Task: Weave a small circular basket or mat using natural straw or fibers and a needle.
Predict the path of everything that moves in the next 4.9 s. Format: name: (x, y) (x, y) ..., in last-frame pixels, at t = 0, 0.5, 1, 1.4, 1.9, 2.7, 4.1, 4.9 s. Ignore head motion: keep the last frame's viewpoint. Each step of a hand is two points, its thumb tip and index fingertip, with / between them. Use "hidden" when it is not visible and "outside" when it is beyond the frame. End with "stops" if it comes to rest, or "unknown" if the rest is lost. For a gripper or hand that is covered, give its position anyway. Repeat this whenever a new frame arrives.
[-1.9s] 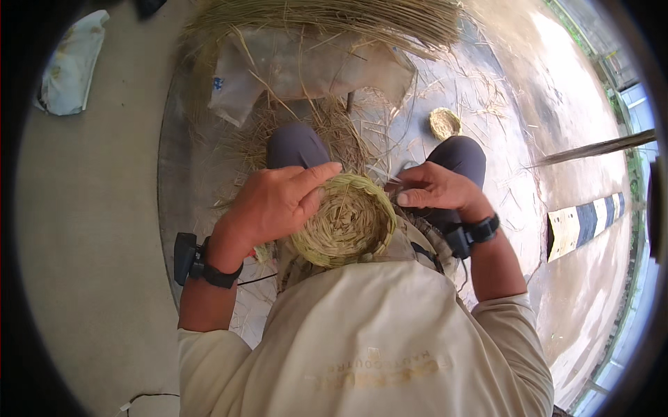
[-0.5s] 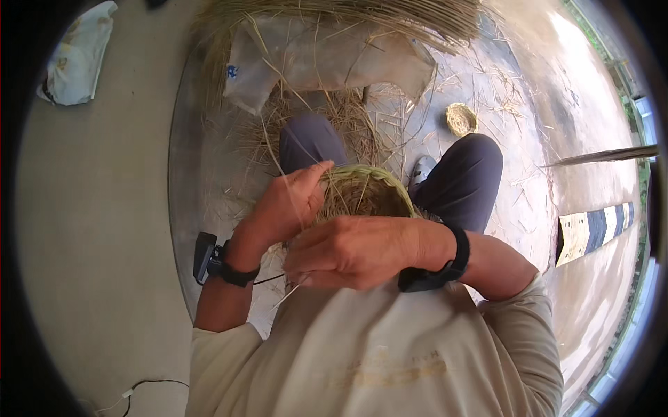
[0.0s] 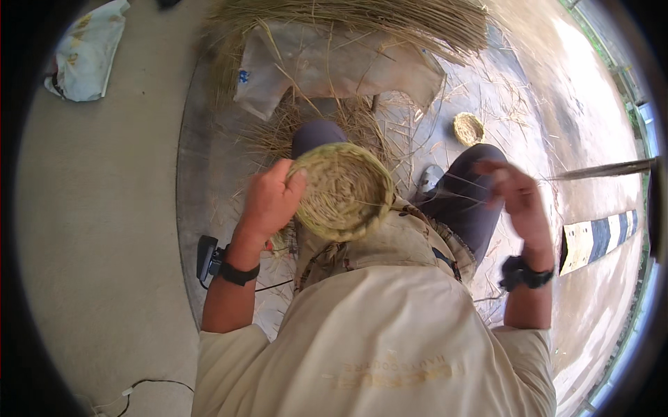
round woven straw basket with greenish rim: (340, 192) (343, 180) (372, 192) (387, 200) (372, 200) (389, 223) (374, 227) (379, 227)
long metal needle: (464, 180) (455, 190) (363, 196) (348, 175) (330, 154) (367, 172) (408, 152) (408, 169)
thin straw stitching strand: (417, 200) (407, 207) (349, 234) hidden hidden hidden hidden (405, 163)
left hand: (304, 173)/(297, 173) (303, 165)/(296, 157) (333, 179)/(330, 164) (349, 191)/(343, 175) (336, 182)/(332, 165) (356, 205)/(360, 183) (339, 202)/(350, 175) (351, 199)/(367, 174)
right hand: (493, 174)/(480, 168) (464, 217)/(459, 204) (382, 218)/(382, 212) (369, 201)/(373, 204) (396, 193)/(406, 184) (379, 170)/(380, 168) (422, 166)/(403, 141) (434, 124)/(422, 146)

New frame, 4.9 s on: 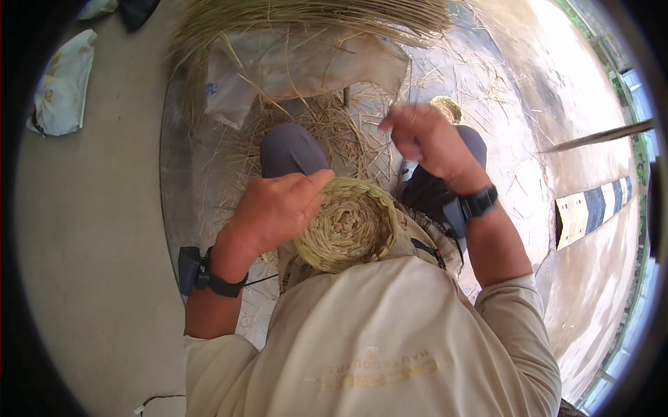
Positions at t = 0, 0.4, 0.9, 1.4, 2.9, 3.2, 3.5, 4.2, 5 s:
round woven straw basket with greenish rim: (345, 224) (342, 226) (349, 223) (346, 204) (361, 194) (357, 192) (356, 210) (298, 196) (347, 222)
long metal needle: (367, 163) (370, 170) (339, 230) (305, 296) (316, 175) (303, 154) (323, 141) (350, 158) (377, 176)
thin straw stitching strand: (365, 156) (347, 159) (323, 163) (297, 167) hidden hidden hidden (427, 142) (402, 147)
left hand: (315, 200)/(327, 173) (299, 208)/(298, 190) (310, 198)/(314, 174) (315, 195)/(307, 179) (316, 190)/(310, 172) (312, 183)/(303, 161) (327, 195)/(327, 173) (259, 185)/(256, 162) (305, 198)/(324, 161)
right hand: (390, 113)/(381, 137) (372, 183)/(393, 190) (307, 182)/(301, 170) (316, 280)/(311, 273) (332, 196)/(337, 194) (336, 207)/(342, 205) (356, 161)/(366, 160) (562, 108)/(550, 79) (392, 186)/(381, 187)

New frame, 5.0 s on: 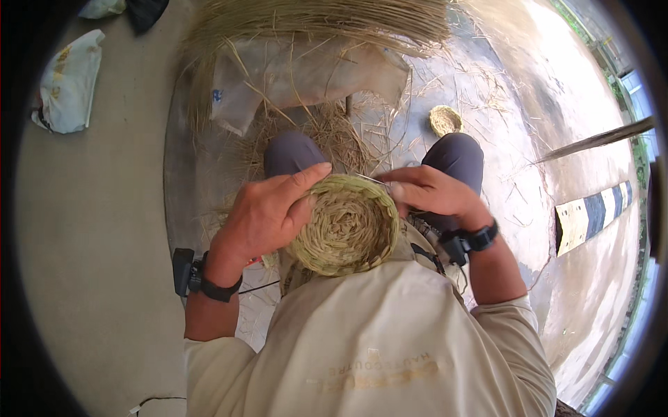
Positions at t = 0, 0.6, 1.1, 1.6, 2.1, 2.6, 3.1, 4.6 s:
round woven straw basket with greenish rim: (343, 224) (347, 228) (350, 227) (346, 212) (311, 200) (312, 188) (335, 199) (352, 218)
long metal needle: (373, 180) hidden hidden (289, 319) (430, 182) (380, 191) (324, 201) (320, 98)
thin straw stitching strand: (396, 152) (379, 156) (314, 184) (240, 220) (382, 185) (374, 209) hidden (329, 137)
left hand: (303, 201)/(321, 165) (311, 205)/(325, 174) (304, 207)/(306, 189) (307, 202)/(307, 179) (274, 186)/(268, 183) (269, 178)/(264, 171) (297, 188)/(291, 178) (326, 205)/(328, 179)
right hand: (387, 190)/(377, 191) (418, 114)/(405, 133) (437, 111)/(422, 125) (307, 305)/(294, 300) (468, 185)/(457, 166) (433, 204)/(426, 192) (344, 216)/(342, 210) (339, 137)/(332, 132)

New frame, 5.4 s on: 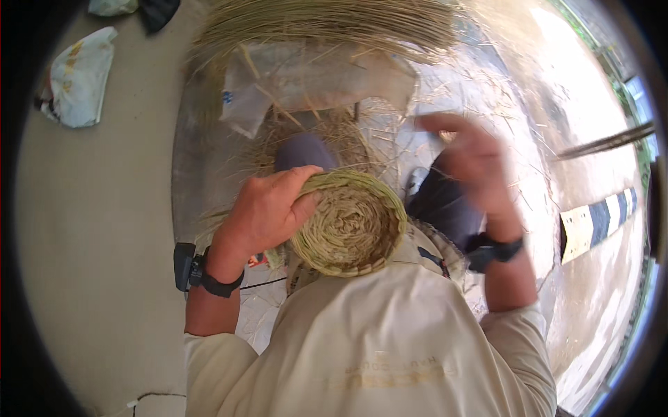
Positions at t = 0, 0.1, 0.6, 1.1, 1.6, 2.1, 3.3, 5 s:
round woven straw basket with greenish rim: (348, 223) (364, 227) (366, 226) (368, 230) (371, 230) (375, 211) (355, 190) (285, 201)
long metal needle: (396, 133) (402, 137) (427, 155) (397, 178) (370, 235) (336, 299) (343, 191) hidden
thin straw stitching strand: (365, 164) (369, 165) (385, 169) (379, 180) (373, 190) (366, 202) hidden (437, 149)
left hand: (311, 196)/(315, 163) (326, 196)/(333, 157) (337, 195)/(350, 167) (320, 207)/(325, 187) (334, 197)/(344, 175) (340, 198)/(335, 183) (319, 178)/(312, 164) (252, 188)/(251, 165)
right hand: (457, 139)/(440, 113) (385, 160)/(365, 150) (440, 108)/(418, 122) (401, 183)/(417, 199) (347, 227)/(330, 209) (357, 276)/(347, 266) (362, 212)/(360, 204) (597, 133)/(590, 110)

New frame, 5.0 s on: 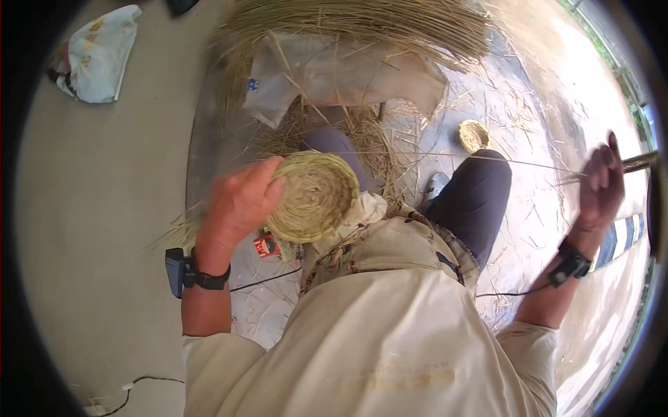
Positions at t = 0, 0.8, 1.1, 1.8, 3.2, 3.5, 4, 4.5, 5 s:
round woven straw basket with greenish rim: (310, 197) (397, 229) (400, 232) (401, 238) (383, 200) (383, 203) (387, 202) (392, 222) (395, 216)
long metal needle: hidden (445, 198) hidden hidden (374, 200) (372, 201) (358, 182) (376, 139) hidden
thin straw stitching strand: (459, 156) hidden hidden (430, 185) hidden hidden hidden hidden (400, 155)
left hand: (277, 182)/(278, 158) (359, 199)/(380, 165) (369, 199)/(390, 171) (362, 208)/(369, 188) (348, 180)/(343, 169) (350, 184)/(344, 171) (351, 186)/(341, 168) (373, 204)/(374, 183) (365, 203)/(373, 178)
right hand: (612, 154)/(607, 130) (446, 206)/(434, 210) (479, 116)/(459, 125) (457, 154)/(446, 172) (394, 227)/(391, 217) (391, 223)/(388, 213) (381, 221)/(383, 222) (399, 168)/(409, 170) (425, 131)/(402, 124)

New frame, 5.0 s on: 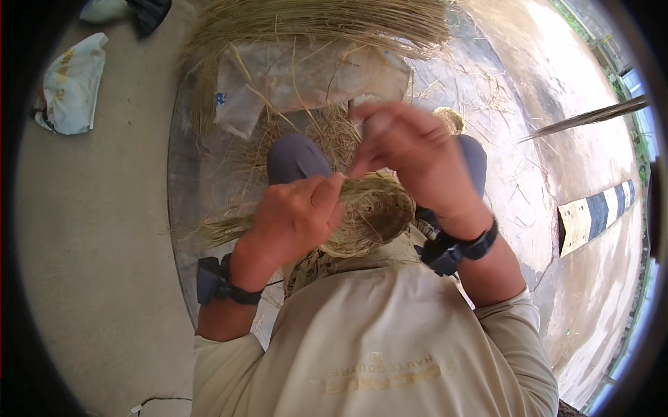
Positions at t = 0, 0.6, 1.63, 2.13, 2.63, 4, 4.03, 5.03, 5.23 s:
round woven straw basket with greenish rim: (364, 214) (271, 217) (376, 231) (380, 231) (394, 213) (371, 202) (372, 202) (380, 224) (383, 221)
long metal needle: hidden hidden hidden hidden (330, 321) (362, 198) (361, 196) (357, 130) (357, 115)
thin straw stitching strand: (355, 151) (417, 156) (398, 157) (371, 191) (337, 234) hidden hidden hidden hidden
left hand: (332, 204)/(337, 177) (247, 203)/(243, 187) (343, 206)/(365, 178) (336, 209)/(340, 186) (350, 207)/(356, 177) (335, 184)/(328, 172) (336, 185)/(329, 173) (353, 212)/(362, 187) (352, 213)/(360, 185)
right hand: (377, 123)/(354, 119) (599, 143)/(597, 129) (432, 113)/(414, 124) (409, 174)/(417, 195) (345, 284)/(334, 269) (381, 220)/(378, 216) (381, 220)/(379, 216) (362, 160)/(375, 164) (366, 142)/(365, 138)

